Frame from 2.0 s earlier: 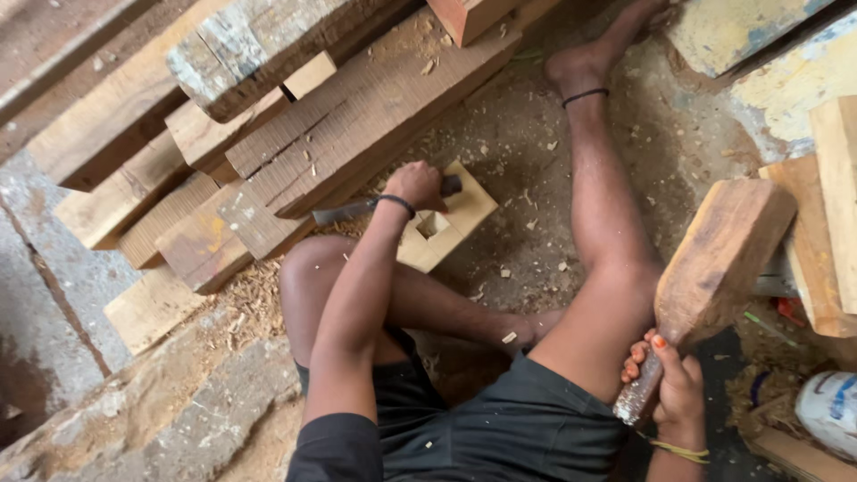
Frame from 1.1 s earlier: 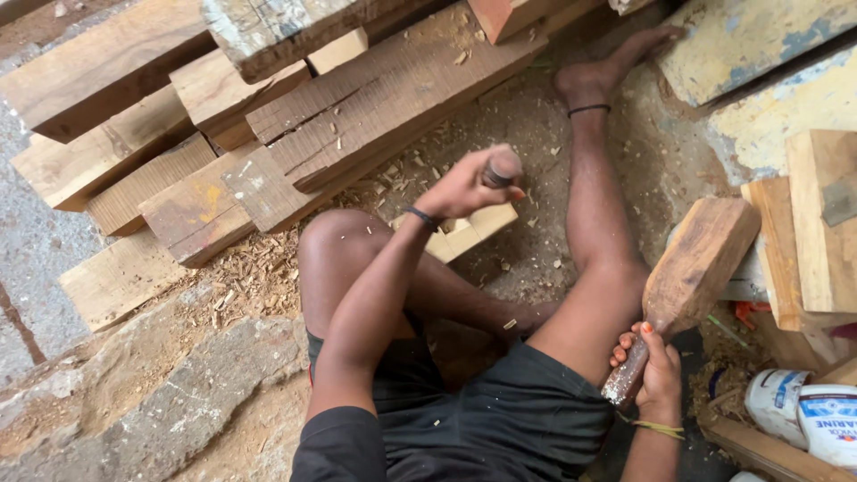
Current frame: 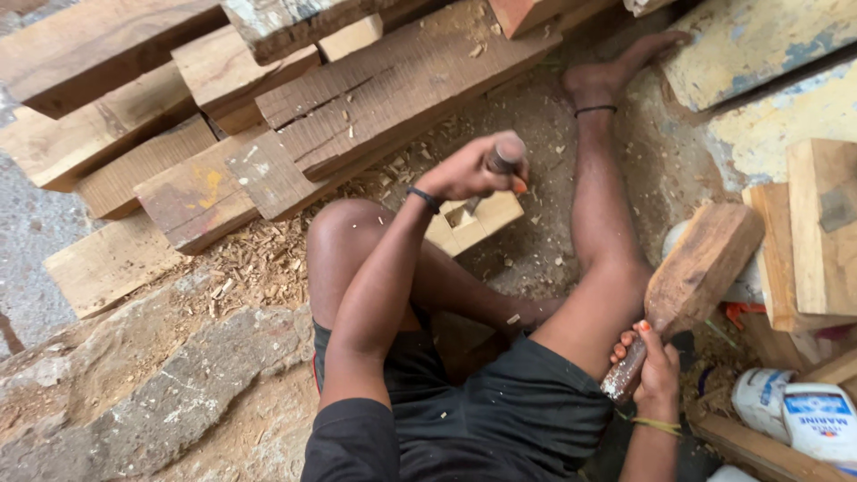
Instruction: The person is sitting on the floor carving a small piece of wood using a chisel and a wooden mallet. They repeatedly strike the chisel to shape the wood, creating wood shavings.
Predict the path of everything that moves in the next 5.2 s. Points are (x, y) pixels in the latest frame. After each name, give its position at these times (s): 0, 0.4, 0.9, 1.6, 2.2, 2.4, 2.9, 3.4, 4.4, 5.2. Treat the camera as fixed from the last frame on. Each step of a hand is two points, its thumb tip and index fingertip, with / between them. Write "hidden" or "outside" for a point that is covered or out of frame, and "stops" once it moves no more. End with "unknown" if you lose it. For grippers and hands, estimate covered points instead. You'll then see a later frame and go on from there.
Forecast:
chisel with wooden handle: (497, 166) (508, 176) (506, 186) (504, 180) (511, 182) (501, 175) (514, 173) (515, 169) (493, 170) (503, 170)
wooden mallet: (692, 281) (797, 345) (773, 330) (741, 309) (612, 228) (580, 207) (761, 327) (797, 359) (852, 409) hidden
left hand: (519, 190)/(521, 170) (520, 208)/(533, 181) (520, 215)/(529, 194) (522, 205)/(516, 184) (525, 208)/(525, 183) (525, 198)/(528, 176) (529, 188)/(527, 160) (533, 191)/(530, 167) (521, 191)/(509, 176) (524, 191)/(514, 165)
right hand: (643, 325)/(635, 332) (728, 321)/(731, 327) (581, 47)/(600, 50) (613, 323)/(652, 328) (577, 69)/(671, 60) (591, 275)/(637, 251) (680, 245)/(707, 236) (590, 129)/(617, 129) (600, 50)/(686, 35) (597, 48)/(691, 33)

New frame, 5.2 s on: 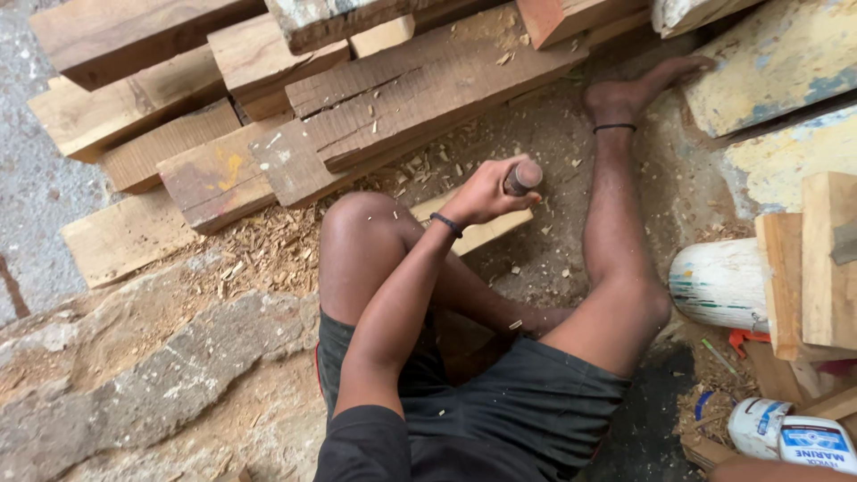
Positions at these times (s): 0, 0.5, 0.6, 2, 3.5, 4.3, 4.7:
chisel with wooden handle: (520, 179) (523, 177) (523, 172) (532, 187) (534, 170) (543, 181) (546, 172)
wooden mallet: hidden hidden hidden (765, 406) hidden (775, 406) (715, 331)
left hand: (539, 202)/(531, 175) (540, 203)/(530, 178) (542, 199)/(534, 171) (540, 216)/(541, 190) (551, 186)/(546, 159) (545, 206)/(549, 189) (557, 196)/(546, 180)
right hand: (617, 69)/(709, 65) (612, 51)/(708, 66) (613, 50)/(703, 71) (613, 91)/(691, 97) (611, 46)/(703, 67) (621, 109)/(690, 112) (614, 56)/(701, 63)

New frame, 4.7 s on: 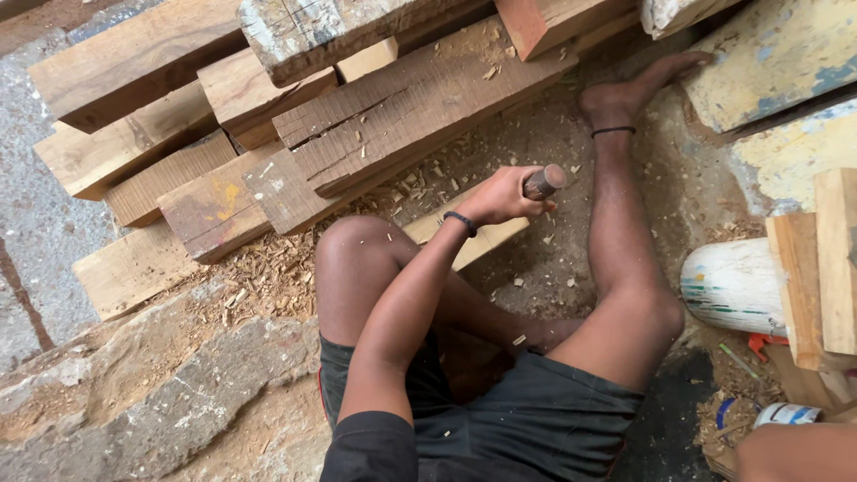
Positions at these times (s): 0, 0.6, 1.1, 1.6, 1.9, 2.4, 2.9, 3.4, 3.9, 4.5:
chisel with wooden handle: (540, 185) (549, 180) (548, 175) (545, 182) (540, 173) (534, 153) (544, 148) (475, 163) (492, 191) (508, 201)
wooden mallet: (729, 345) (635, 240) (613, 251) (594, 260) (677, 270) (724, 264) (726, 290) (707, 286) (705, 317) (823, 402)
left hand: (552, 209)/(540, 193) (549, 194)/(547, 171) (554, 195)/(549, 170) (561, 199)/(550, 169) (555, 183)/(540, 167) (539, 175)/(527, 164) (566, 164)/(549, 156) (507, 174)/(490, 170) (518, 205)/(506, 187) (526, 225)/(517, 204)
right hand: (608, 57)/(701, 59) (617, 333)/(654, 307) (597, 48)/(698, 44) (610, 350)/(636, 330) (643, 343)/(645, 345) (622, 27)/(692, 51) (616, 41)/(694, 54) (661, 340)/(654, 341) (656, 364)/(649, 367) (636, 244)/(645, 245)

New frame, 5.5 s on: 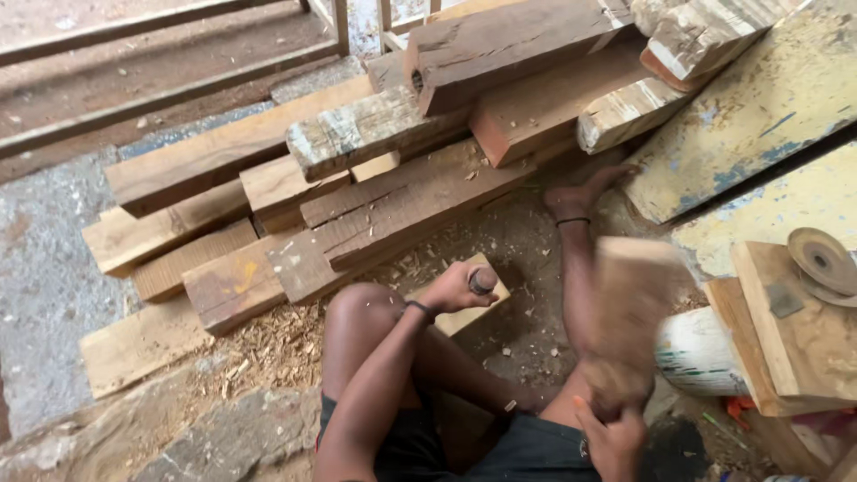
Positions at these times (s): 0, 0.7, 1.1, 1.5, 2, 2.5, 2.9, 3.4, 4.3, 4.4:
chisel with wooden handle: (482, 281) (470, 271) (469, 282) (487, 288) (471, 264) (425, 196) (478, 233) (477, 239) (484, 258) (485, 255)
wooden mallet: (629, 325) (724, 368) (517, 295) (642, 346) (661, 362) (662, 356) (670, 365) (663, 356) (724, 383) (732, 387)
left hand: (494, 300)/(486, 287) (487, 290)/(475, 276) (482, 305)/(480, 283) (497, 307)/(493, 298) (492, 272)/(477, 270) (446, 185)/(438, 193) (509, 240)/(492, 231) (501, 249)/(484, 241) (495, 276)/(492, 254) (493, 272)/(494, 251)
right hand: (584, 394)/(607, 394) (553, 342)/(576, 337) (543, 379)/(567, 371) (597, 416)/(598, 418) (611, 421)/(611, 425) (613, 414)/(611, 415) (590, 166)/(624, 173) (544, 166)/(605, 151) (550, 160)/(611, 151) (544, 177)/(591, 165)

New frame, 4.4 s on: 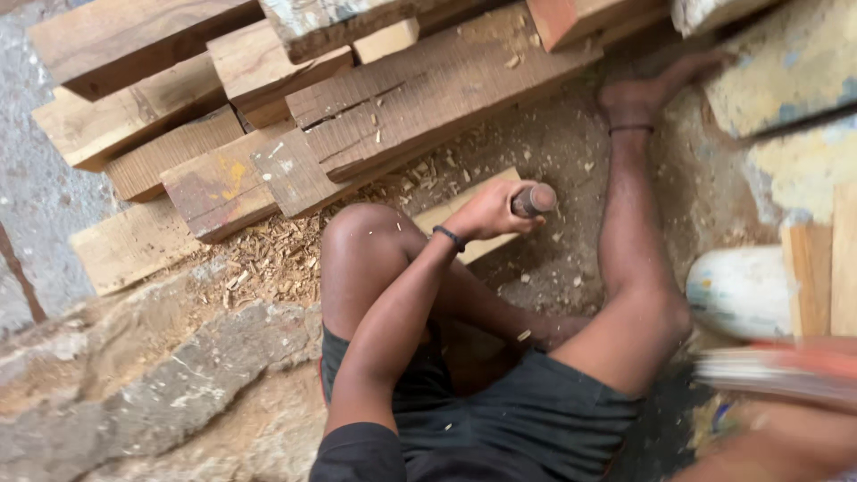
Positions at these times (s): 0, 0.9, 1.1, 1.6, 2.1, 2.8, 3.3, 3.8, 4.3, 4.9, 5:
chisel with wooden handle: (530, 202) (529, 209) (535, 222) (524, 210) (503, 210) (531, 220) (519, 218) (522, 220) (524, 222) (534, 217) (534, 217)
wooden mallet: (783, 375) (800, 348) (804, 341) (741, 297) (779, 438) (814, 424) (655, 338) (539, 274) (831, 329) (703, 274) (785, 365)
left hand: (538, 225)/(542, 198) (541, 231)/(539, 204) (540, 243)/(540, 223) (539, 230)/(534, 210) (519, 227)/(517, 215) (536, 243)/(544, 217) (526, 244)/(531, 223) (524, 247)/(532, 225) (527, 250)/(537, 228) (543, 242)/(543, 215) (542, 241)/(545, 214)
right hand: (616, 96)/(686, 86) (662, 255)/(687, 245) (579, 323)/(607, 304) (625, 378)/(636, 374) (691, 403)/(736, 402) (709, 347)/(783, 352) (617, 78)/(719, 80) (586, 339)/(625, 305) (770, 232)/(780, 229) (617, 347)/(635, 344) (687, 367)/(704, 366)

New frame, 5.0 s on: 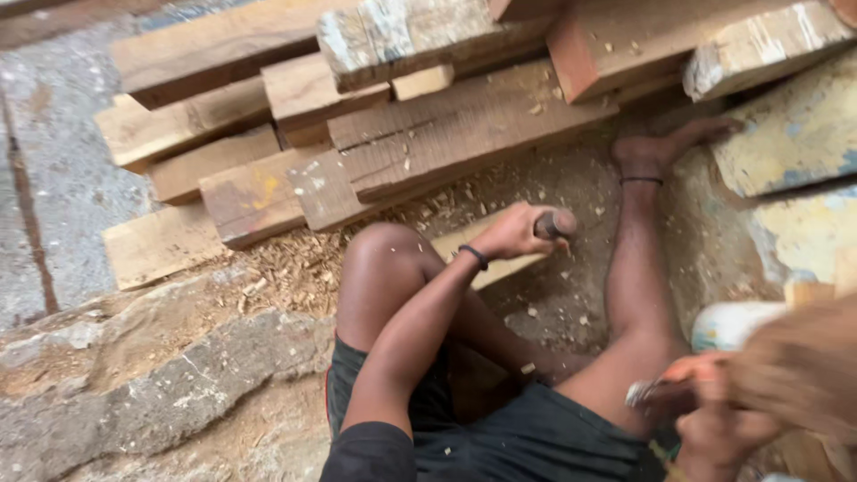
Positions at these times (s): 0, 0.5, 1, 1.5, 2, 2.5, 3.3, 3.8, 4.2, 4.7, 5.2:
chisel with wooden handle: (552, 225) (548, 217) (550, 212) (559, 234) (561, 249) (545, 216) (538, 211) (519, 224) (523, 226) (528, 232) hidden
wooden mallet: (790, 372) (796, 321) (815, 337) (624, 268) (785, 448) (802, 478) outside (786, 315) (645, 277) (604, 273) (570, 270)
left hand: (559, 248)/(562, 223) (560, 238)/(554, 219) (563, 231)/(558, 209) (557, 255)/(558, 240) (556, 272)/(569, 251) (561, 238)/(556, 211) (556, 233)/(549, 211) (532, 247)/(532, 233) (530, 251)/(540, 233) (536, 259)/(544, 242) (543, 262)/(555, 225)
right hand: (697, 371)/(713, 372) (617, 311)/(666, 273) (736, 336)/(745, 341) (610, 351)/(651, 312) (778, 461)/(778, 451) (651, 128)/(738, 119) (645, 122)/(737, 114) (607, 287)/(668, 246) (586, 337)/(635, 316) (727, 199)/(752, 196) (586, 351)/(637, 315)

